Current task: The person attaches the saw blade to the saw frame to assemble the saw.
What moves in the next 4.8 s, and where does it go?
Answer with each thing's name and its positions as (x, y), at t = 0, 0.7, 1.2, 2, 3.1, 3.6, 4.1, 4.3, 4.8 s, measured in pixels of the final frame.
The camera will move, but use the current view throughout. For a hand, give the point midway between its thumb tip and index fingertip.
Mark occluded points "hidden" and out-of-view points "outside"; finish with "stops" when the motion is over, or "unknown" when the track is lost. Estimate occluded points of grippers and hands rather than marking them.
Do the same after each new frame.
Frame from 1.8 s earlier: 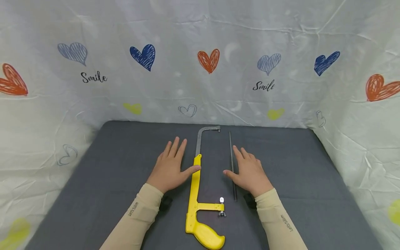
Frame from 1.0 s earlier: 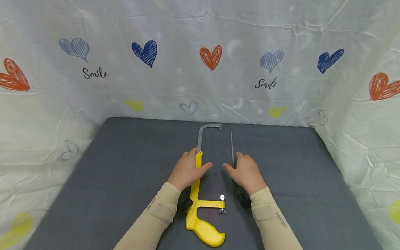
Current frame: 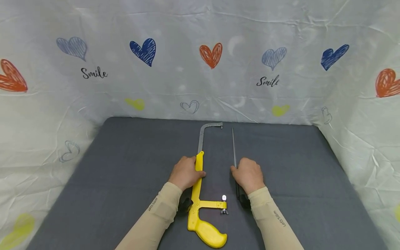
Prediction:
thin metal saw blade: (235, 160) (235, 160) (235, 160) (235, 160) (232, 160) (229, 160) (227, 160) stops
right hand: (223, 169) (226, 169) (226, 170) (226, 169) (221, 164) (218, 160) (215, 161) stops

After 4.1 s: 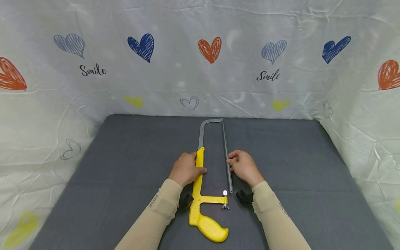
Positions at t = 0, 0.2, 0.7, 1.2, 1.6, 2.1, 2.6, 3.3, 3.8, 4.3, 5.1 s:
left hand: (189, 160) (189, 160) (188, 160) (188, 161) (189, 160) (189, 160) (189, 163) (189, 183) stops
right hand: (215, 157) (215, 157) (213, 159) (213, 159) (212, 159) (213, 159) (215, 161) (210, 207) (212, 205) stops

